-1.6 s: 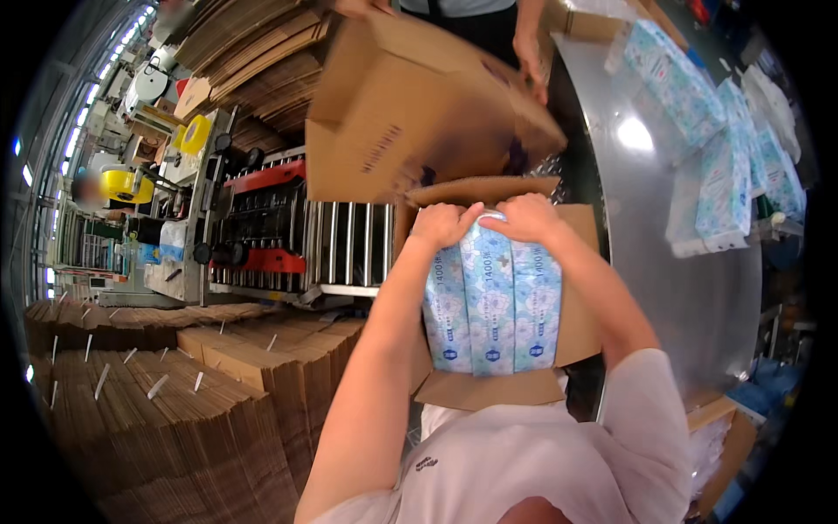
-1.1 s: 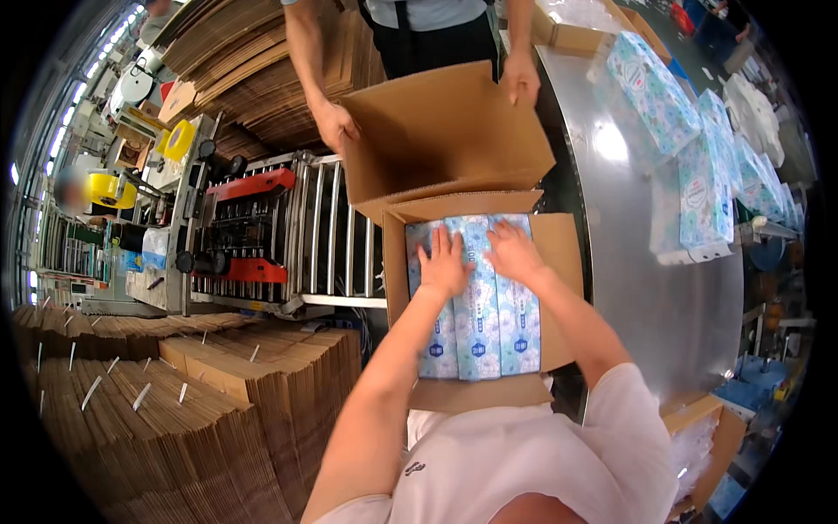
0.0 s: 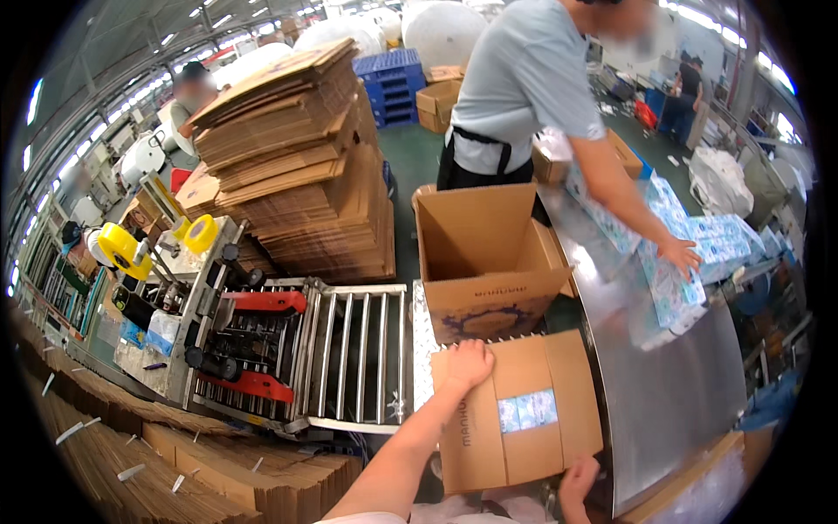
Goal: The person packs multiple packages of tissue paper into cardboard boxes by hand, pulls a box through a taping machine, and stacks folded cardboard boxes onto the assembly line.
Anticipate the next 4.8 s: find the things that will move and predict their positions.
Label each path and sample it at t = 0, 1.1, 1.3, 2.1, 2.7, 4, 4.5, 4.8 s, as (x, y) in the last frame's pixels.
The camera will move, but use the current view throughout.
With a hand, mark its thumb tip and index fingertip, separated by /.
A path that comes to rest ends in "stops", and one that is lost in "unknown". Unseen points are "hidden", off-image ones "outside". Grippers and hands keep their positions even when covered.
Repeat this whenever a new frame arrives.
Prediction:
brown cardboard box: (520, 410) (349, 386) (289, 335) (229, 336) (229, 336) hidden hidden hidden
brown cardboard box: hidden hidden hidden hidden hidden (456, 404) (476, 388) (479, 399)
left hand: (487, 352)/(479, 349) (333, 350)/(315, 347) (337, 336)/(319, 316) (278, 355)/(273, 342) unknown
right hand: (574, 460)/(580, 451) (448, 406)/(460, 397) (370, 335)/(384, 330) (550, 443)/(557, 442) (470, 429)/(471, 420) (546, 386)/(556, 368) (580, 341)/(583, 333) (509, 390)/(509, 369)

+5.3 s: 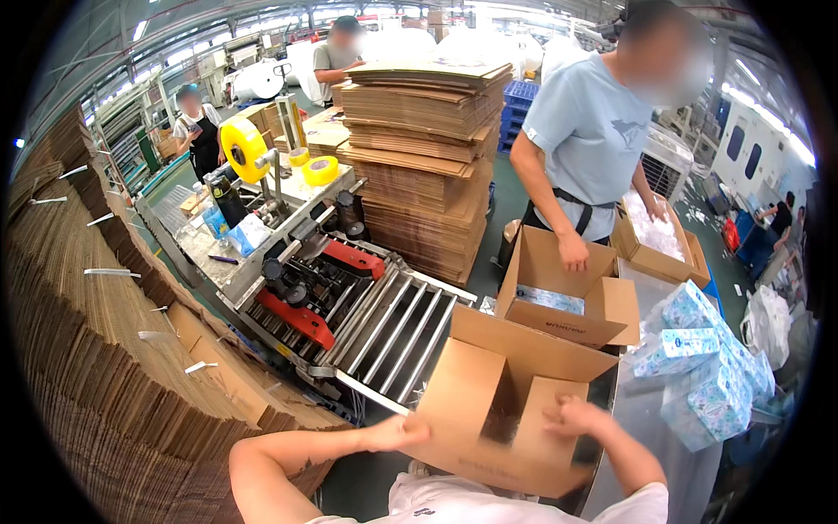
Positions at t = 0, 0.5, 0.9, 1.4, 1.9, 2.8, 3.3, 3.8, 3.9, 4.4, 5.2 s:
brown cardboard box: (511, 403) (507, 406) (491, 409) (475, 415) (485, 416) (529, 420) (518, 409) (567, 408) stops
bunch of blue tissue packs: hidden hidden hidden hidden (710, 391) (746, 391) (718, 380) (706, 399) (704, 417) (684, 445) (619, 414)
left hand: (428, 438)/(435, 437) (473, 427)/(482, 426) (396, 395)/(402, 394) (451, 504)/(472, 487) (425, 411)/(426, 397) (501, 413)/(498, 400) (496, 413)/(489, 396) (597, 400)/(609, 376) (628, 434)/(654, 418) (675, 444)/(677, 408) (568, 451)/(576, 407)
right hand: (541, 427)/(547, 408) (559, 420)/(564, 414) (610, 419)/(592, 420) (569, 406)/(554, 402) (562, 417)/(576, 413) (710, 379)/(707, 384) (729, 346)/(731, 349) (708, 361)/(706, 370) (683, 384)/(682, 389) (698, 471)/(693, 471) (620, 420)/(600, 420)

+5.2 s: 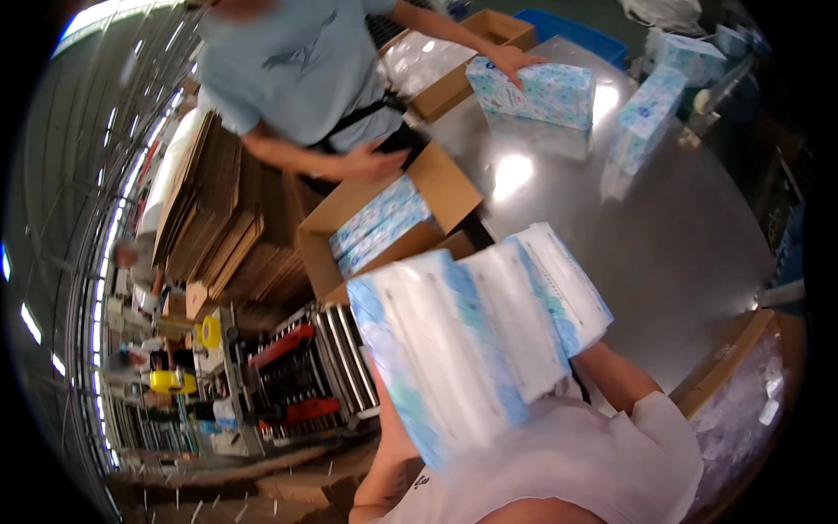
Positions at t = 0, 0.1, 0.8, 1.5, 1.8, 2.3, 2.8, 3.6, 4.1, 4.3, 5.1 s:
brown cardboard box: (452, 249) (452, 249) (452, 249) (452, 249) (452, 249) (455, 350) (451, 350) (457, 344) (459, 348) stops
bunch of blue tissue packs: (474, 334) (447, 333) (445, 339) (475, 345) stops
clear plastic adhesive hook: hidden hidden hidden hidden hidden hidden hidden (721, 429) (612, 368) (469, 387) hidden
left hand: (440, 410)/(414, 369) (434, 417)/(418, 386) (443, 335)/(427, 325) (474, 342)/(457, 329) (478, 343)/(474, 321) (432, 396)/(409, 377) (424, 397)/(406, 379) (420, 394)/(403, 377) (413, 392)/(384, 379) (435, 399)/(429, 361) (471, 366)/(456, 343)
right hand: (520, 301)/(504, 313) (511, 304)/(499, 316) (454, 332)/(448, 312) (480, 341)/(473, 316) (508, 303)/(503, 295) (700, 424)/(706, 430) (687, 439)/(687, 438) (715, 434)/(712, 434) (621, 380)/(613, 386) (478, 391)/(477, 389) (707, 455)/(712, 454)

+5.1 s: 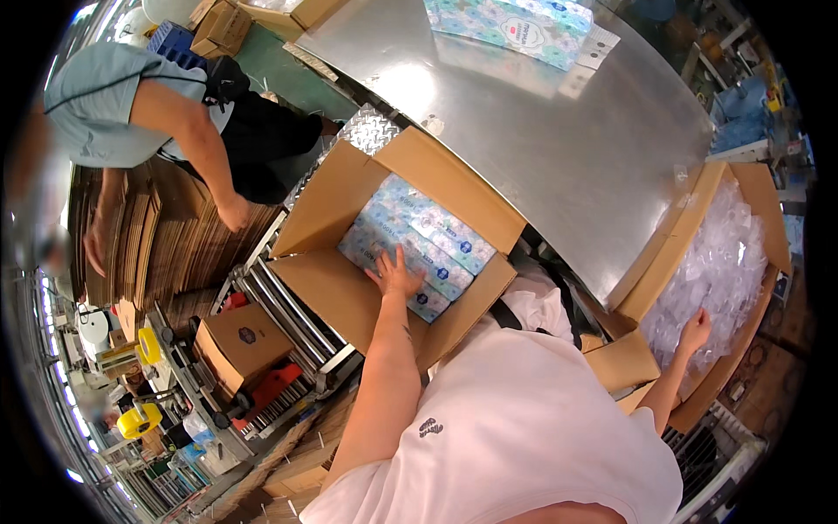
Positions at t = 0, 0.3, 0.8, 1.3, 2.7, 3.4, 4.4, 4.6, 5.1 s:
bunch of blue tissue packs: hidden hidden (498, 7) (460, 78) (471, 96) (383, 268) (370, 273) (372, 274) (412, 266)
clear plastic adhesive hook: (700, 314) (425, 226) hidden hidden hidden hidden hidden hidden hidden
left hand: (420, 272)/(395, 253) (425, 261)/(409, 254) (426, 273)/(413, 271) (469, 202)/(440, 157) (458, 226)/(340, 162) (370, 320)/(335, 315) (372, 310)/(338, 304) (374, 311)/(341, 307) (346, 227)/(339, 234)
right hand: (701, 310)/(704, 308) (658, 145)/(657, 135) outside (440, 114)/(387, 110) unknown

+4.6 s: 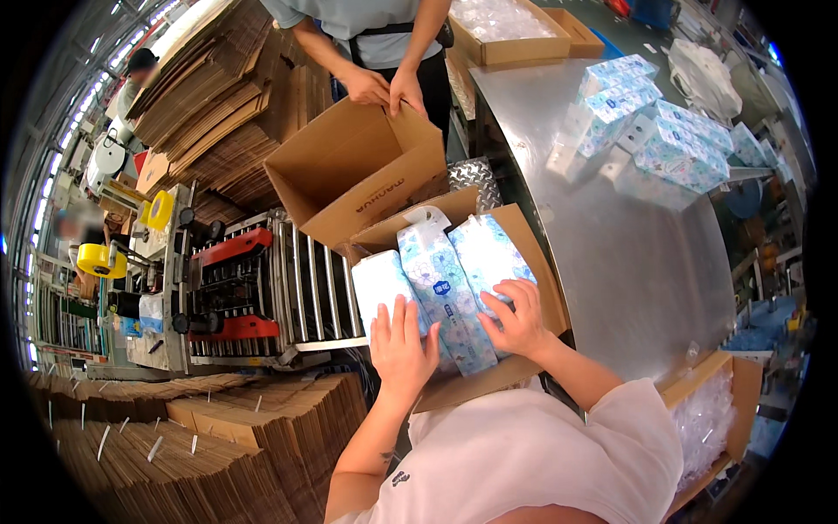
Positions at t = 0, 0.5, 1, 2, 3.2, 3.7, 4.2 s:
brown cardboard box: (461, 304) (461, 304) (461, 304) (456, 301) (434, 337) (264, 266) (227, 275)
bunch of blue tissue packs: (445, 296) (461, 310) (448, 276) (441, 307) hidden hidden hidden
left hand: (433, 326)/(412, 306) (438, 246)/(420, 247) (441, 265)/(415, 250) (344, 251)/(342, 248) (360, 316)/(358, 327) (292, 264)/(279, 250) (242, 269)/(236, 261)
right hand: (486, 317)/(489, 295) (443, 249)/(453, 234) (447, 258)/(450, 235) (459, 303)/(457, 278) (514, 330)/(514, 324) (304, 248)/(318, 245) (400, 342)/(403, 332)

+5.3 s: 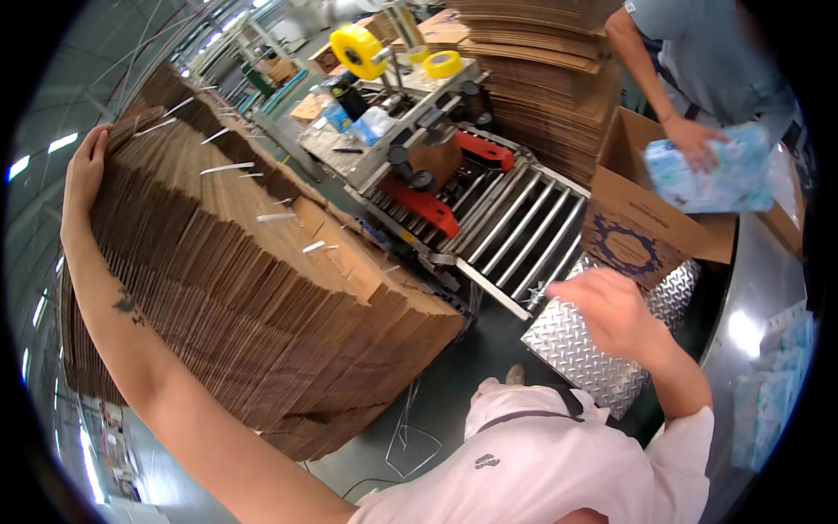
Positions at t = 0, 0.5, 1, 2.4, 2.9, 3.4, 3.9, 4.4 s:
brown cardboard box: (124, 131) (50, 201) (681, 153) (609, 337) (606, 318) (636, 367) (608, 297) (605, 326)
left hand: (99, 139)/(102, 132) (54, 121)/(41, 123) unknown
right hand: (582, 322)/(564, 311) (609, 360)/(604, 355) (636, 356)/(690, 310) (636, 362)/(653, 335) (635, 318)/(638, 318) (699, 384)/(697, 372) (673, 360)/(653, 346) (626, 355)/(651, 334)

